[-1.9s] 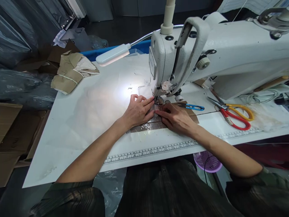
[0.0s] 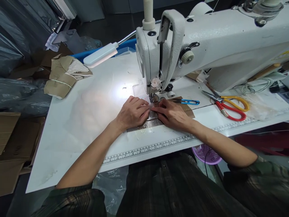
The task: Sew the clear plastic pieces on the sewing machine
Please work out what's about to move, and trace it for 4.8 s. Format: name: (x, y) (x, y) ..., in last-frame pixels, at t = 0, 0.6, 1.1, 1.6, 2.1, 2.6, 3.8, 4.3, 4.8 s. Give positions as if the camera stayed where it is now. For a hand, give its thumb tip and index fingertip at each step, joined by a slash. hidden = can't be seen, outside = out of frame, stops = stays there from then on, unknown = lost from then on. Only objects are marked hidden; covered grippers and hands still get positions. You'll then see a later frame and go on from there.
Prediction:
clear plastic piece: (150, 112) (151, 112) (150, 110) (149, 108) (147, 107) (146, 106) (140, 101) (137, 90) (135, 79)
left hand: (148, 110)/(149, 110) (150, 117)/(151, 116) (149, 117)/(150, 115) (149, 116)/(151, 110) (151, 114)/(151, 105) (151, 113)/(149, 102) (150, 113)/(146, 98) unknown
right hand: (158, 113)/(152, 110) (158, 113)/(151, 111) (157, 112)/(150, 108) (156, 110)/(151, 104) (157, 109)/(152, 104) (162, 99)/(165, 107) (164, 101)/(162, 102) (164, 101)/(161, 102) (164, 103)/(160, 103)

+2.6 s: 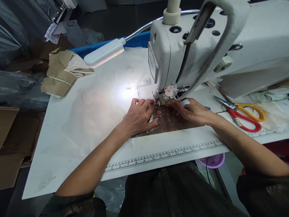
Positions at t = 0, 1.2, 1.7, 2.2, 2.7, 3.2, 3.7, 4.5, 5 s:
clear plastic piece: (151, 110) (146, 105) (143, 92) (140, 80) hidden hidden hidden hidden hidden
clear plastic piece: hidden hidden hidden hidden hidden hidden (94, 125) (153, 123) (153, 120)
right hand: (170, 105)/(172, 113) (172, 106)/(169, 106) (172, 106)/(168, 106) (171, 108)/(167, 107) (171, 109)/(165, 107) (171, 109)/(165, 108) (170, 109)/(165, 108) (170, 110)/(164, 107) (171, 109)/(164, 106)

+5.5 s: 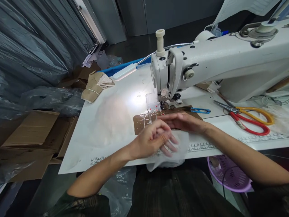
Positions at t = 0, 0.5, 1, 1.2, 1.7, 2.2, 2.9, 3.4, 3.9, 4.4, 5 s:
clear plastic piece: (169, 151) (156, 119) (159, 122) (160, 123) (161, 123) (158, 123) (152, 119) (157, 121) (163, 123) stops
left hand: (177, 136)/(169, 135) (143, 105)/(144, 103) (155, 97)/(157, 99) (159, 113)/(159, 114) (160, 116)/(159, 118) (157, 117)/(156, 117) (155, 106)/(155, 104) (155, 116)/(154, 118) (159, 127)/(161, 126) (161, 128)/(161, 127) (160, 125)/(160, 126)
right hand: (176, 118)/(158, 121) (170, 113)/(169, 113) (173, 112)/(168, 112) (172, 112)/(166, 112) (170, 118)/(163, 114) (160, 124)/(164, 126) (168, 115)/(161, 111) (169, 128)/(160, 126) (172, 120)/(165, 122) (169, 121)/(160, 116) (170, 121)/(161, 118)

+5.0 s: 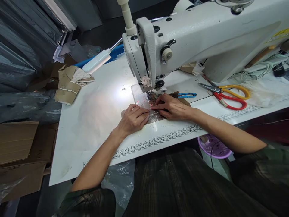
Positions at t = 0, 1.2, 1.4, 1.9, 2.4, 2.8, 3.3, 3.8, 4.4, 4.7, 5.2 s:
clear plastic piece: (152, 113) (152, 114) (152, 114) (148, 114) (148, 114) (149, 112) (150, 112) (148, 109) stops
left hand: (148, 116)/(149, 117) (149, 117)/(150, 118) (149, 117)/(150, 118) (149, 122)/(148, 109) (149, 121)/(147, 110) (150, 118)/(148, 106) (150, 111)/(148, 104) (147, 106)/(148, 100) stops
right hand: (159, 111)/(150, 110) (159, 112)/(150, 110) (160, 116)/(151, 116) (160, 115)/(152, 116) (160, 116)/(152, 116) (160, 116)/(152, 116) (159, 113)/(150, 113) (158, 109)/(149, 108) stops

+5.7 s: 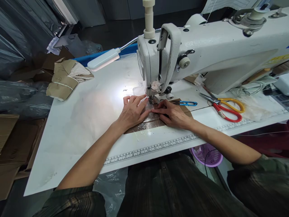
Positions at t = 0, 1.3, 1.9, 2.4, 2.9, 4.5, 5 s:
clear plastic piece: (150, 112) (151, 113) (149, 111) (148, 111) (147, 109) hidden (140, 87)
left hand: (148, 110)/(149, 102) (149, 119)/(151, 116) (150, 118)/(151, 112) (151, 117)/(150, 109) (152, 116)/(149, 103) unknown
right hand: (159, 115)/(151, 112) (159, 114)/(151, 111) (157, 112)/(151, 107) (157, 111)/(151, 107) (163, 104)/(162, 107) (167, 103)/(165, 105) (167, 103)/(165, 107)

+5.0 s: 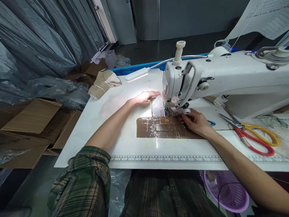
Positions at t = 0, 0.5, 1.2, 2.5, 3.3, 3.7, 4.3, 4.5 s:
clear plastic piece: hidden hidden (118, 125) (159, 127) (153, 134) (153, 135) (157, 130) (146, 121)
clear plastic piece: hidden hidden hidden hidden (120, 126) (98, 127) (105, 131) (90, 133)
left hand: (147, 99)/(158, 98) (143, 95)/(149, 92) (120, 124)/(114, 120) (116, 120)/(117, 117) (122, 128)/(121, 130) (87, 121)/(92, 121) (98, 130)/(99, 132) (74, 126)/(80, 129)
right hand: (182, 116)/(179, 120) (182, 119)/(178, 118) (180, 122)/(175, 119) (181, 122)/(175, 120) (155, 143)/(151, 133) (157, 145)/(150, 132) (160, 134)/(157, 134) (146, 121)/(143, 121)

